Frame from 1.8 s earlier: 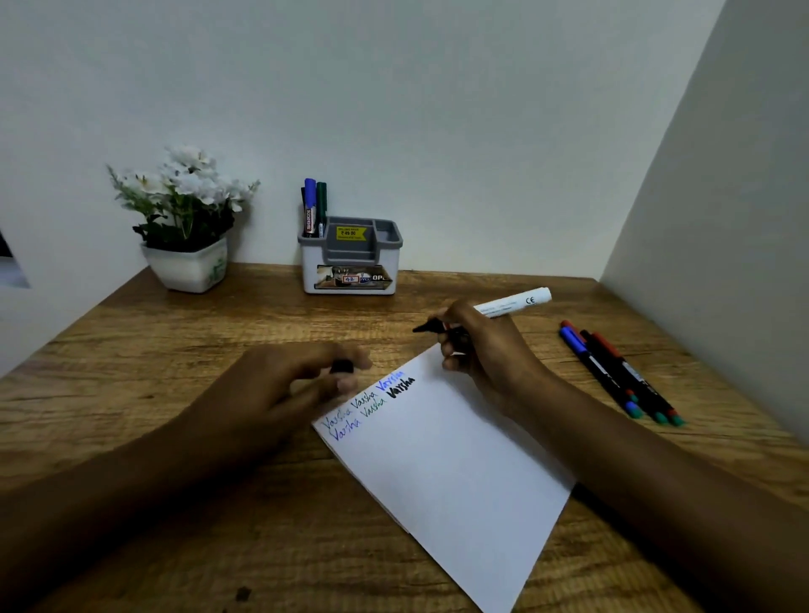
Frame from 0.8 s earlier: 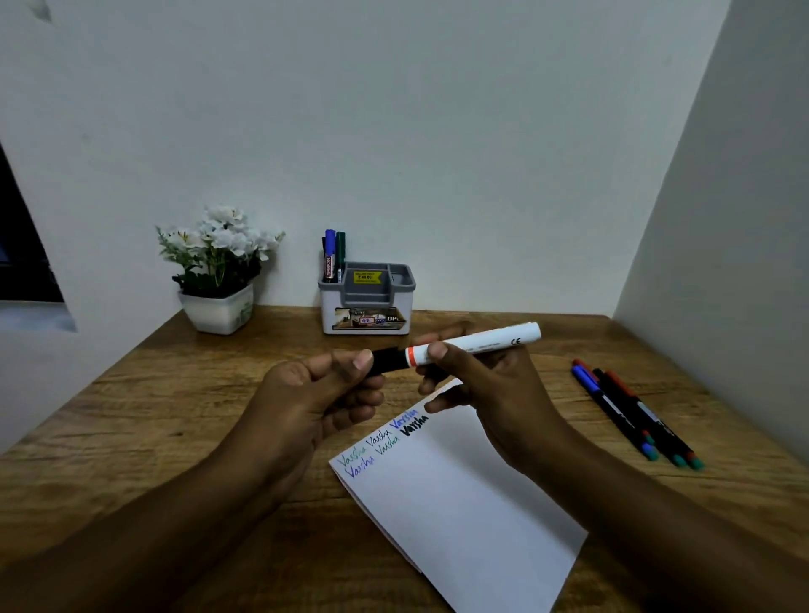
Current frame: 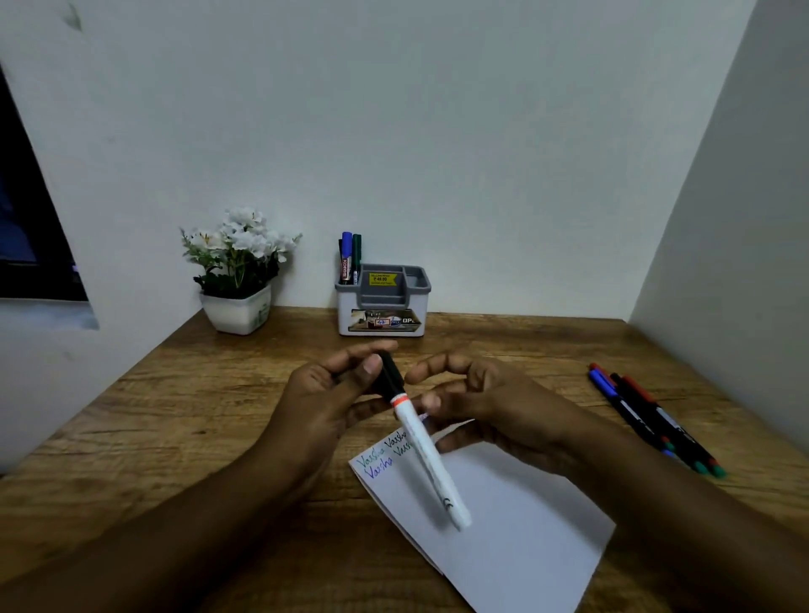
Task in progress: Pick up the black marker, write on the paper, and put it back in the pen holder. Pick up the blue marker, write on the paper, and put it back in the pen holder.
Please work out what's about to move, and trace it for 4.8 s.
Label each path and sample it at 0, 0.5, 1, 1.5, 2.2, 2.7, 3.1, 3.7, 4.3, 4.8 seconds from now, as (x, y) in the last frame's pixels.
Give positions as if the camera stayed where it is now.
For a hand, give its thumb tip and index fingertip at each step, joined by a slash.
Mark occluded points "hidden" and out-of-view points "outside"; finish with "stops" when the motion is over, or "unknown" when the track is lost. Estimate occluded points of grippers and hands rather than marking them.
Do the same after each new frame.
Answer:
white whiteboard marker: (423, 442) (445, 231) (420, 259) (420, 267) stops
thick black marker cap: (388, 377) (465, 194) (424, 249) stops
slim blue marker pen: (631, 415) (631, 415) (631, 415) (631, 415) (533, 383) (430, 411) (432, 423) (507, 361) (484, 378) (484, 374)
blue pen cap: (603, 384) (603, 384) (603, 384) (603, 384) (507, 340) (391, 376) (268, 340) (404, 451) stops
left hand: (378, 364)/(396, 346) (405, 434)/(400, 388) (403, 433)/(402, 388) (402, 443)/(402, 390) (416, 429)/(408, 388) (361, 341)/(390, 353) (236, 304)/(263, 309) (419, 458)/(440, 419) (420, 465)/(438, 421) (416, 463)/(431, 423)
right hand: (423, 407)/(405, 380) (450, 220)/(471, 183) (412, 266)/(438, 243) (549, 355)/(556, 354) (519, 374)/(530, 384) (407, 416)/(418, 413) (417, 428)/(421, 418) (460, 347)/(456, 370) (442, 408)/(439, 407) (442, 406)/(440, 407)

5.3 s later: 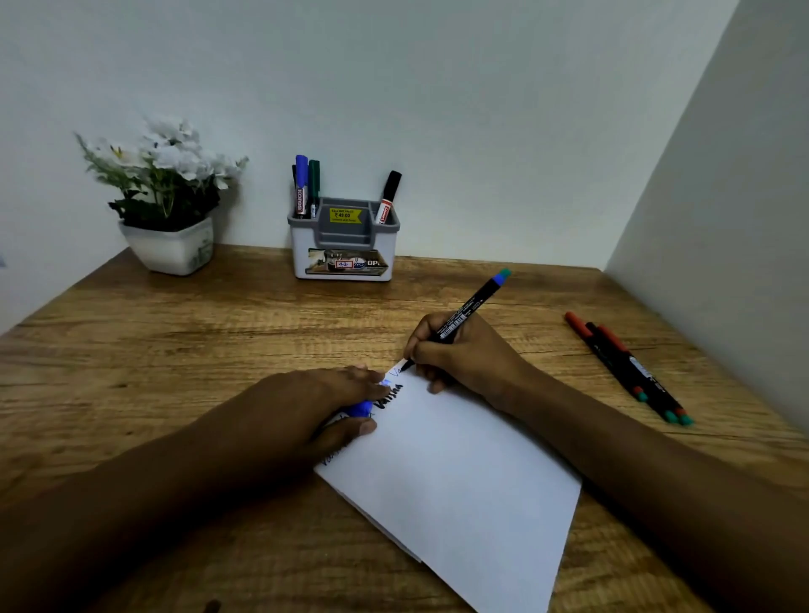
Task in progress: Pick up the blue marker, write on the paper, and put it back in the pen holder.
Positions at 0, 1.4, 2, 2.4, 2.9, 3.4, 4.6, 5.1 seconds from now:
slim blue marker pen: (458, 319) (465, 316) (470, 312) (492, 295) (483, 285) (473, 287) (427, 313) (481, 169)
blue pen cap: (359, 409) (359, 411) (360, 410) (342, 370) (338, 311) (340, 316) (357, 314) (523, 125)
left hand: (386, 415)/(405, 373) (377, 424)/(409, 372) (387, 420)/(407, 373) (376, 374)/(394, 338) (317, 312)/(334, 304) (321, 311)/(342, 309) (345, 314)/(362, 301) (371, 402)/(371, 352)
right hand: (410, 351)/(408, 355) (417, 345)/(418, 352) (420, 338)/(429, 344) (433, 305)/(438, 306) (439, 284)/(415, 286) (428, 284)/(435, 292) (398, 316)/(383, 302) (483, 175)/(490, 162)

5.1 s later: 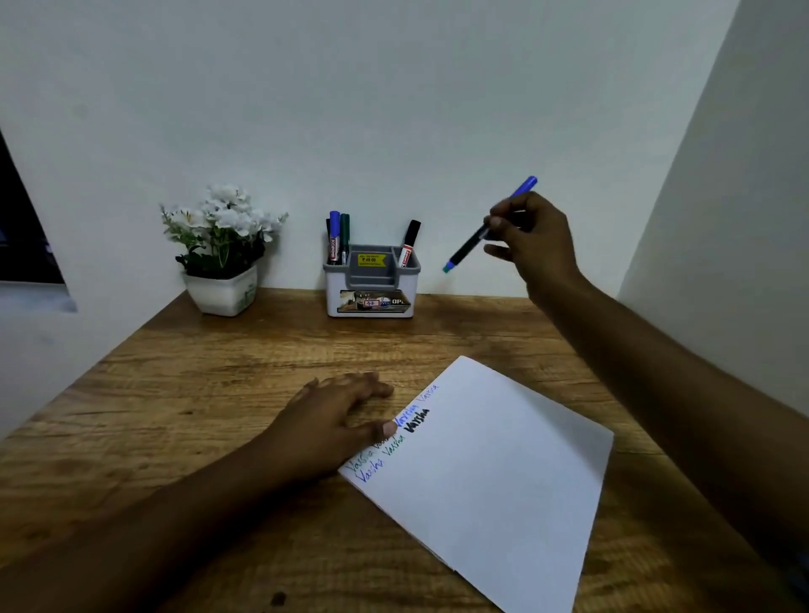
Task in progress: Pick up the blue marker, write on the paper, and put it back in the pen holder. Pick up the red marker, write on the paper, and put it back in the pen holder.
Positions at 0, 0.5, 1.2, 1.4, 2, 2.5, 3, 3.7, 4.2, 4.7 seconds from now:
slim blue marker pen: (490, 224) (417, 239) (412, 247) stops
blue pen cap: (523, 188) (425, 221) (418, 235) stops
slim red marker pen: (617, 384) (617, 384) (617, 384) (617, 382) (443, 394) (405, 403) (433, 382) (491, 355) (480, 360) (487, 354)
red pen cap: hidden hidden hidden (591, 358) (395, 359) (365, 369) (270, 311) hidden hidden hidden
left hand: (403, 424)/(399, 381) (397, 416)/(400, 376) (399, 422)/(411, 390) (401, 423)/(413, 394) (365, 338)/(391, 328) (358, 336)/(378, 315) (253, 285)/(264, 268) (398, 425)/(438, 403) (395, 427)/(439, 403) (392, 437)/(437, 407)
right hand: (493, 225)/(498, 215) (412, 244)/(426, 208) (566, 350)/(572, 349) (597, 371)/(620, 366) (438, 401)/(438, 401) (376, 397)/(393, 397) (407, 370)/(408, 361) (446, 359)/(433, 360) (441, 391)/(438, 393) (443, 385)/(441, 389)

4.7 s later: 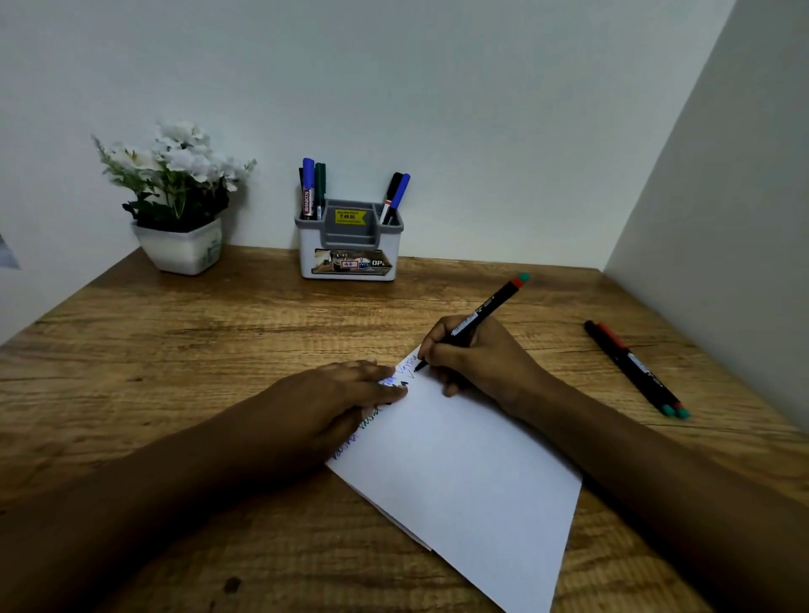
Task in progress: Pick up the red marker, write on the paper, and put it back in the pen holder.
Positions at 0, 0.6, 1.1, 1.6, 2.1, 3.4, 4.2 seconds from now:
slim red marker pen: (474, 320) (471, 319) (474, 319) (477, 318) (477, 315) (477, 293) (456, 310)
red pen cap: hidden hidden hidden hidden hidden (350, 312) (373, 322)
left hand: (367, 409)/(418, 376) (367, 407)/(418, 377) (375, 404)/(419, 379) (368, 409)/(419, 376) (367, 407)/(415, 378) (335, 293)/(324, 300) (366, 331)/(356, 321)
right hand: (424, 353)/(422, 357) (426, 353)/(425, 357) (428, 350)/(426, 357) (431, 349)/(432, 355) (430, 345)/(438, 351) (439, 292)/(427, 291) (408, 317)/(418, 317)

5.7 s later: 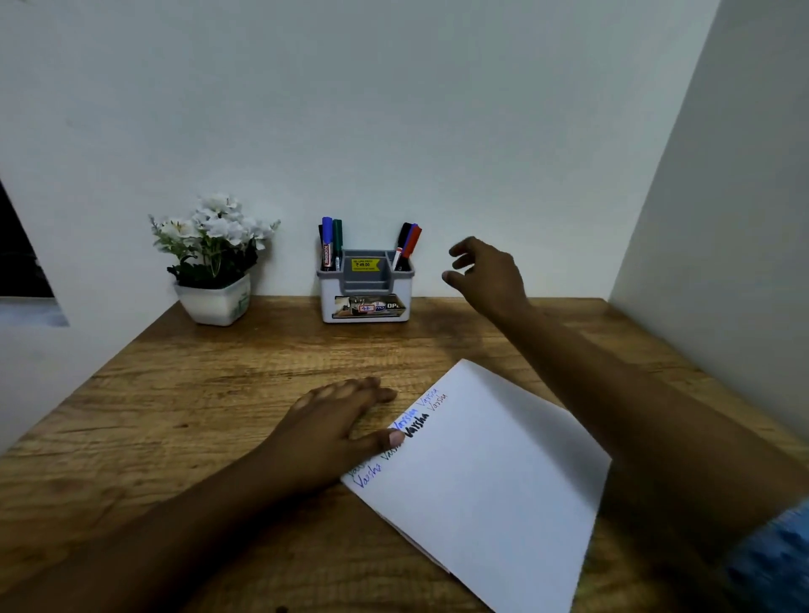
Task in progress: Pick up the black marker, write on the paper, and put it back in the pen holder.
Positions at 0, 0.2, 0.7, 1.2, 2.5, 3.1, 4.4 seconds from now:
slim black marker pen: hidden hidden (634, 396) (554, 371) (459, 368) (514, 328) (490, 336)
slim black pen cap: hidden hidden (598, 366) (520, 348) (301, 326) (428, 407) (419, 410)
slim red marker pen: hidden hidden (645, 396) (556, 386) (566, 379) stops
left hand: (407, 438)/(403, 384) (414, 441)/(403, 386) (409, 441)/(404, 386) (410, 438)/(402, 385) (265, 309)/(290, 305) (419, 405)/(447, 391) (417, 418)/(442, 398)
right hand: (442, 273)/(451, 253) (513, 334)/(517, 323) (605, 382)/(625, 372) (522, 355)/(546, 359) (425, 367)/(433, 354) (458, 328)/(458, 335) (448, 367)/(448, 370)

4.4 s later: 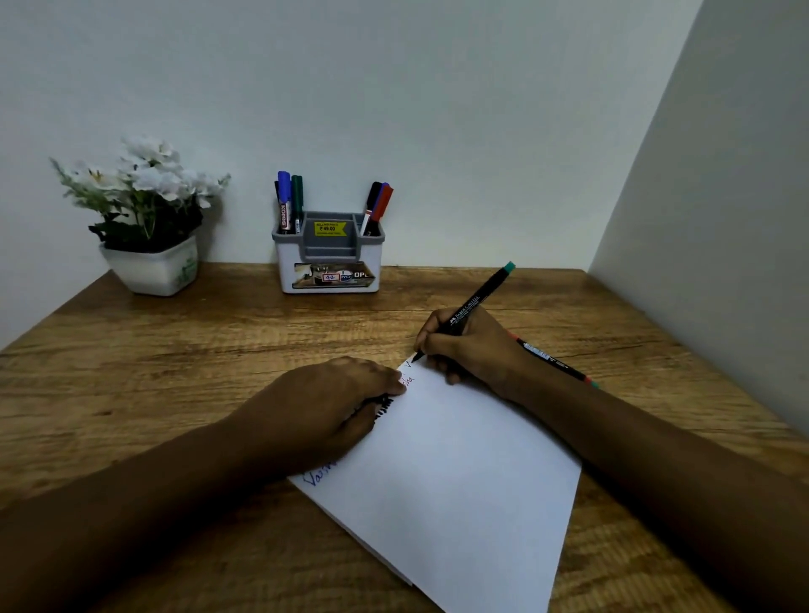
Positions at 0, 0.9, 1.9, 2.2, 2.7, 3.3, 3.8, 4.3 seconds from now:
slim black marker pen: (464, 311) (465, 310) (467, 308) (469, 305) (470, 303) (500, 274) (475, 275) (432, 298)
slim black pen cap: (377, 401) (373, 401) (373, 402) (373, 401) (374, 401) (338, 310) (350, 299) (373, 313)
left hand: (380, 403)/(411, 379) (378, 402)/(409, 380) (380, 402)/(411, 379) (380, 403)/(412, 379) (380, 403)/(412, 379) (365, 318)/(379, 289) (337, 310)/(349, 293) (360, 318)/(377, 313)
right hand: (420, 344)/(419, 348) (423, 343)/(421, 346) (422, 338)/(422, 344) (426, 335)/(430, 342) (428, 333)/(436, 340) (440, 288)/(453, 283) (440, 270)/(438, 276) (399, 298)/(408, 307)

